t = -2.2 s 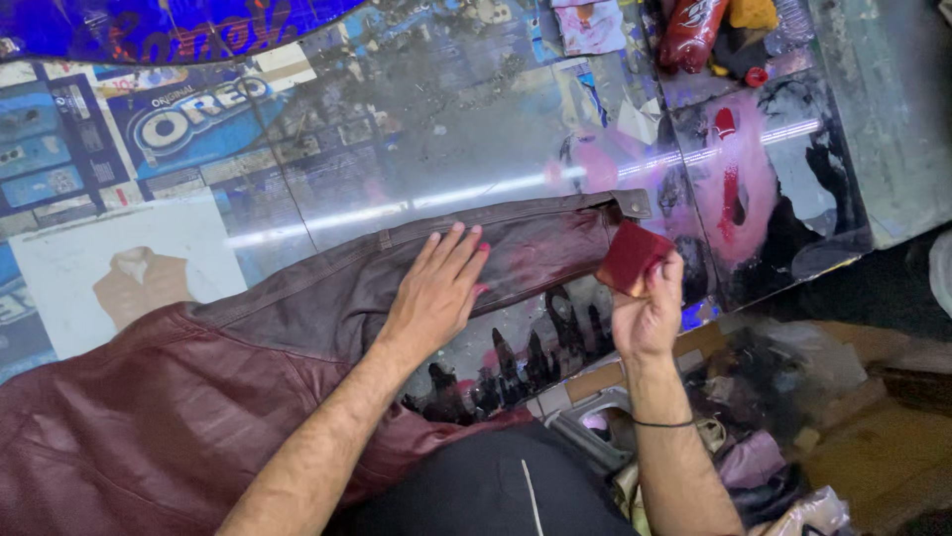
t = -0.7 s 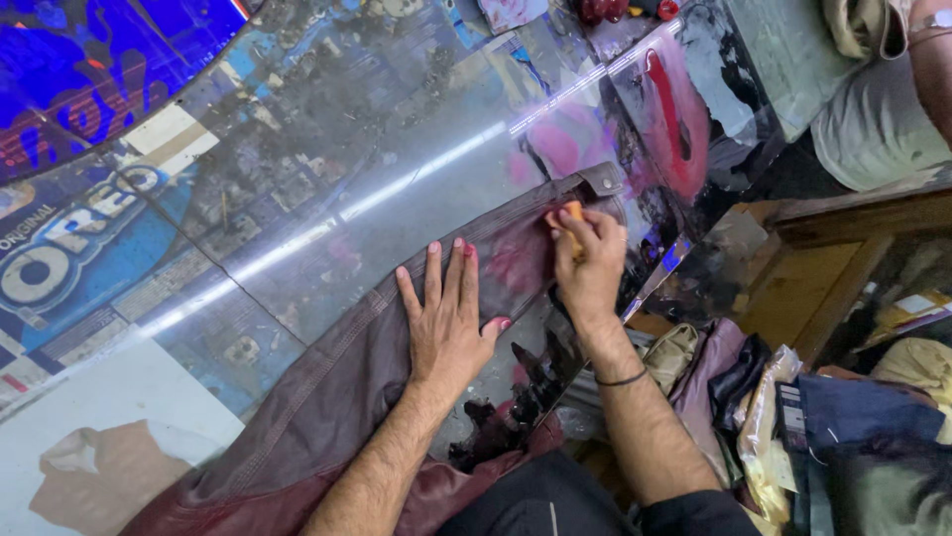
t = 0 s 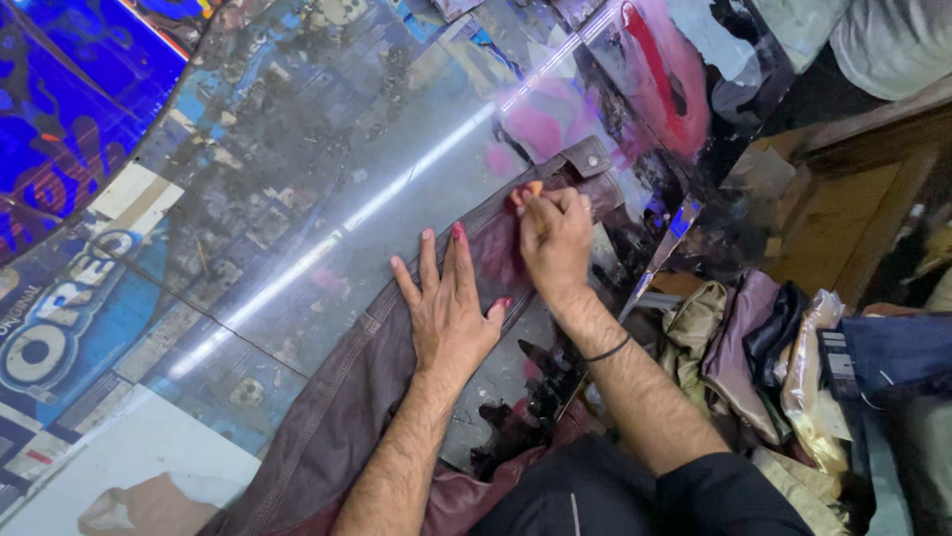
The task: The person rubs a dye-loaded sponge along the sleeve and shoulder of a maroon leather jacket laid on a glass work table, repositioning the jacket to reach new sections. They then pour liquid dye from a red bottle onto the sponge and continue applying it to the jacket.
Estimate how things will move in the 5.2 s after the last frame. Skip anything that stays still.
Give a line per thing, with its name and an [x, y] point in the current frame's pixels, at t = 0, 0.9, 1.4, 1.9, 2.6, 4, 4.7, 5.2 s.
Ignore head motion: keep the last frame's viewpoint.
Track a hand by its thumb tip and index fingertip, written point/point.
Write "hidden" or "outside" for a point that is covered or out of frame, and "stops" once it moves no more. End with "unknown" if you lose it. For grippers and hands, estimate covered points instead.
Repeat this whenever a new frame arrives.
orange sponge stained with red dye: [533, 194] [490, 225] [504, 210] [529, 192] [480, 229] [512, 222] [460, 242] [449, 256]
left hand: [502, 305]/[455, 226] [498, 312]/[455, 231] [496, 309]/[454, 230] [496, 306]/[453, 231] [465, 319]/[413, 255] [440, 314]/[395, 263] [450, 320]/[390, 263] [448, 326]/[388, 271]
right hand: [520, 215]/[516, 203] [508, 234]/[499, 218] [505, 228]/[501, 217] [521, 209]/[520, 196] [477, 246]/[471, 233] [496, 250]/[496, 232] [465, 250]/[460, 240] [449, 276]/[444, 264]

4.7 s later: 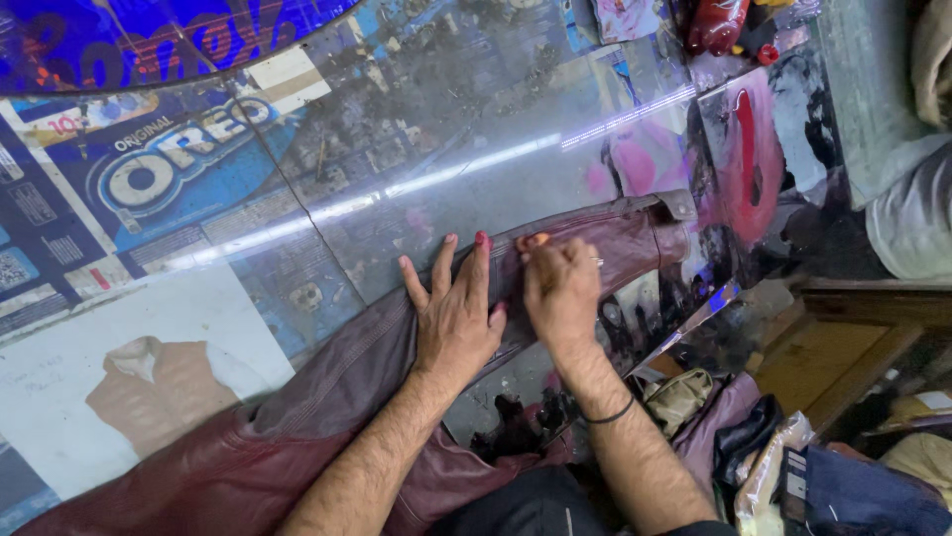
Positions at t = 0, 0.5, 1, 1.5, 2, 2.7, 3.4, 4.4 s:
orange sponge stained with red dye: [537, 243] [526, 250] [507, 257] [506, 254] [506, 251] [614, 221] [624, 211] [520, 259]
left hand: [500, 311]/[477, 235] [495, 316]/[472, 242] [494, 316]/[472, 237] [496, 315]/[471, 238] [496, 319]/[470, 239] [499, 313]/[472, 239] [495, 326]/[467, 255] [486, 356]/[462, 267]
right hand: [539, 251]/[538, 240] [519, 269]/[520, 256] [510, 271]/[505, 259] [512, 268]/[507, 253] [520, 266]/[516, 248] [600, 237]/[604, 223] [604, 232]/[604, 219] [521, 280]/[511, 268]

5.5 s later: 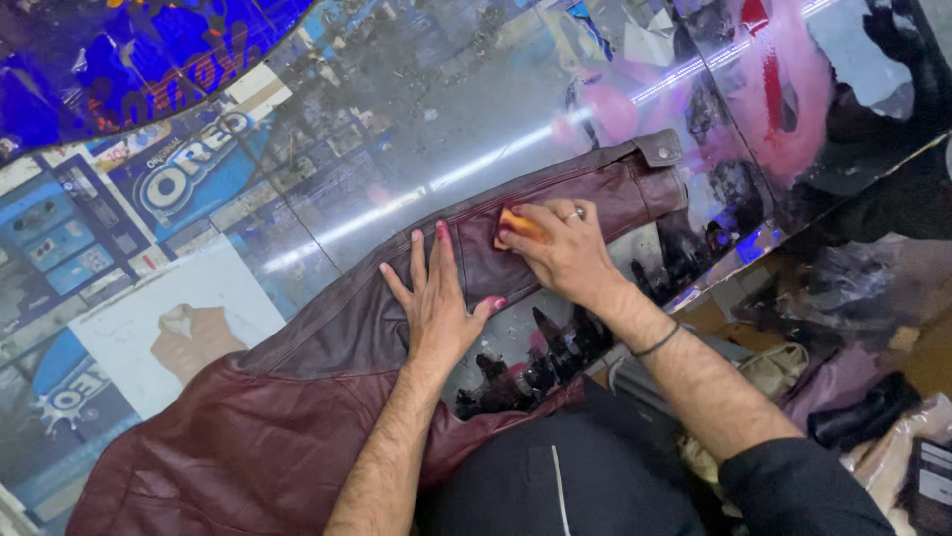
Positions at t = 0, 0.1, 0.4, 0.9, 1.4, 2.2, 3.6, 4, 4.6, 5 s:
orange sponge stained with red dye: [516, 225] [529, 203] [545, 186] [788, 112] [796, 97] [789, 89] [530, 260] [529, 226] [615, 204] [555, 223]
left hand: [499, 307]/[437, 228] [499, 308]/[435, 229] [495, 309]/[431, 230] [499, 314]/[433, 232] [497, 311]/[432, 229] [496, 306]/[434, 227] [503, 309]/[453, 219] [505, 312]/[454, 220] stops
right hand: [542, 228]/[530, 213] [529, 224]/[512, 214] [538, 214]/[522, 204] [771, 115]/[782, 94] [787, 108]/[801, 82] [777, 106]/[776, 87] [554, 263]/[534, 257] [534, 243]/[525, 239] [620, 229]/[606, 224] [577, 231]/[563, 225]

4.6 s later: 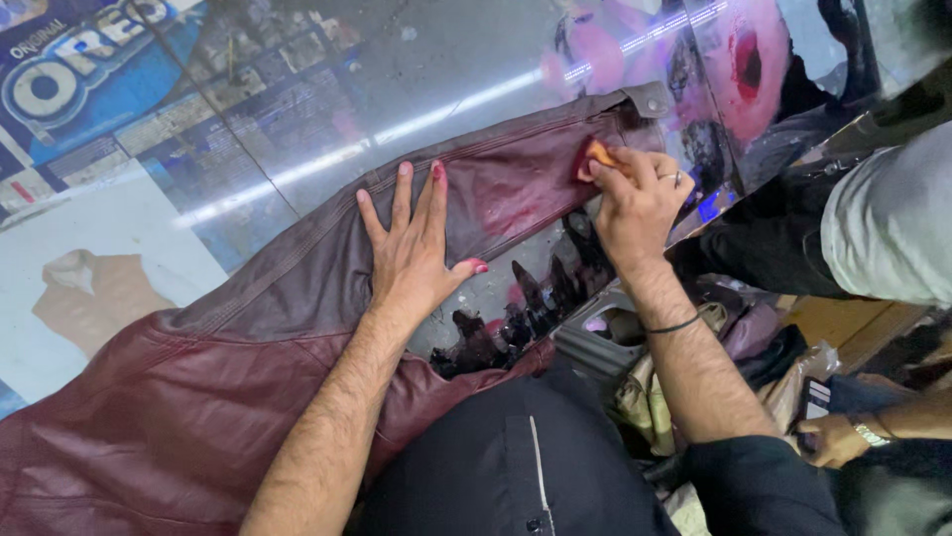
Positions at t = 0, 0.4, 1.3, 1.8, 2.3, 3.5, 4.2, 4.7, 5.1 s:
orange sponge stained with red dye: [595, 159] [534, 177] [540, 172] [464, 166] [466, 191] [472, 200] [451, 266] [473, 227] [448, 213]
left hand: [480, 272]/[436, 167] [480, 272]/[436, 167] [448, 275]/[417, 177] [452, 284]/[415, 173] [456, 286]/[421, 171] [448, 292]/[428, 176] [442, 300]/[430, 175] stops
right hand: [598, 185]/[585, 179] [555, 186]/[542, 179] [532, 198]/[517, 189] [471, 188]/[456, 182] [487, 193]/[470, 195] [485, 227]/[466, 226] [487, 265]/[455, 265] [483, 254]/[461, 241] [465, 222]/[448, 211]

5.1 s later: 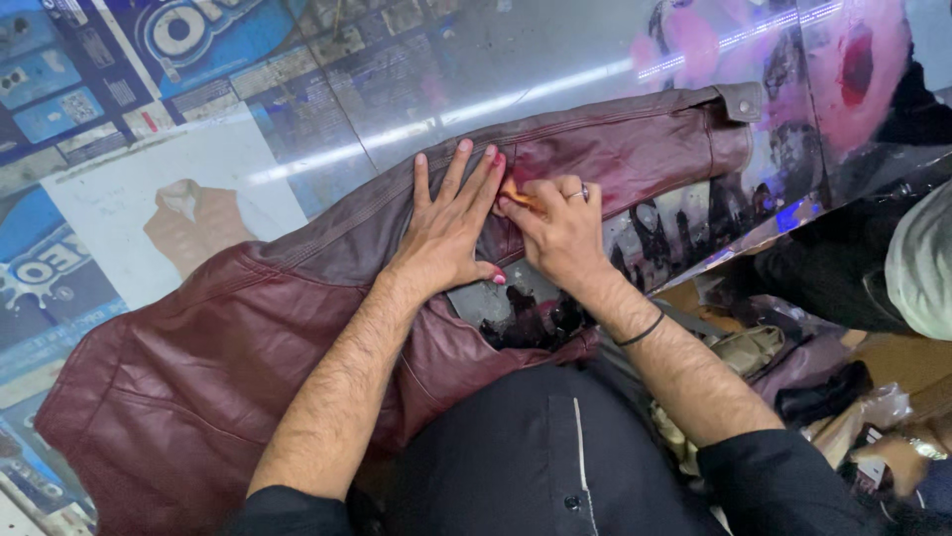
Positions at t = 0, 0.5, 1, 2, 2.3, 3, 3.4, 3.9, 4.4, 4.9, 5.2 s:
orange sponge stained with red dye: [515, 195] [521, 155] [517, 201] [608, 189] [572, 203] [582, 150] [662, 162] [584, 176] [548, 146] [591, 142] [585, 122]
left hand: [497, 286]/[498, 158] [498, 283]/[495, 156] [498, 282]/[495, 153] [506, 278]/[492, 156] [504, 279]/[491, 157] [504, 280]/[493, 160] [516, 267]/[504, 156] [505, 275]/[488, 158] [506, 275]/[490, 159] [549, 223]/[501, 128] [478, 180]/[451, 106]
right hand: [531, 206]/[516, 193] [539, 171]/[522, 158] [545, 210]/[522, 197] [612, 216]/[598, 202] [586, 227]/[570, 213] [587, 170]/[571, 161] [654, 183]/[673, 154] [579, 194]/[575, 187] [549, 162]/[548, 152] [574, 160]/[585, 141] [576, 140]/[573, 131]

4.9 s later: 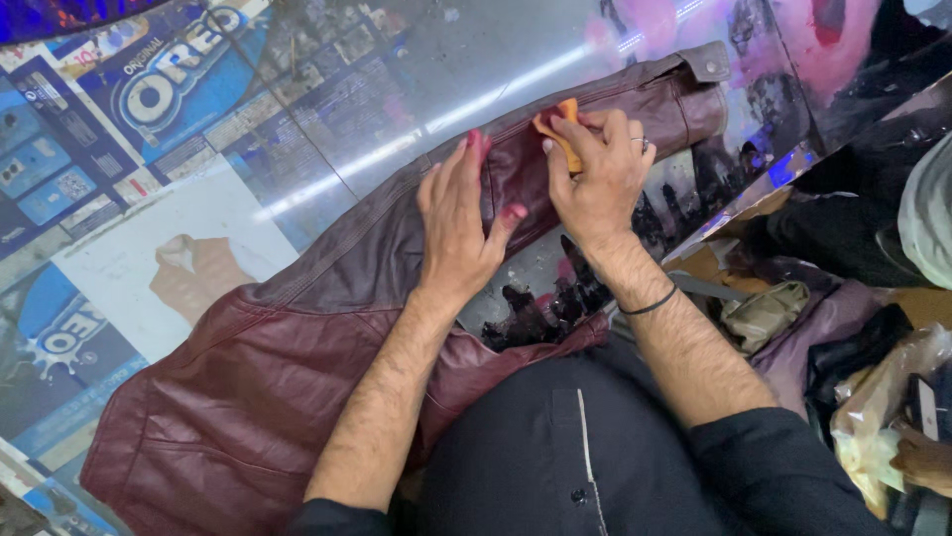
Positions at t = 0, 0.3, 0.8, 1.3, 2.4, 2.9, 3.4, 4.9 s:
orange sponge stained with red dye: [562, 130] [554, 110] [532, 128] [621, 77] [661, 90] [640, 101] [703, 87] [698, 97]
left hand: [531, 217]/[467, 132] [451, 188]/[417, 119] [459, 196]/[427, 119] [500, 191]/[459, 121] [516, 182]/[478, 124] [523, 179]/[484, 122] [532, 182]/[496, 123] [531, 184]/[497, 127]
right hand: [549, 150]/[555, 129] [548, 129]/[544, 121] [523, 150]/[513, 137] [616, 101]/[612, 88] [645, 98]/[644, 87] [637, 102]/[633, 89] [685, 117]/[703, 86] [701, 126]/[688, 107]

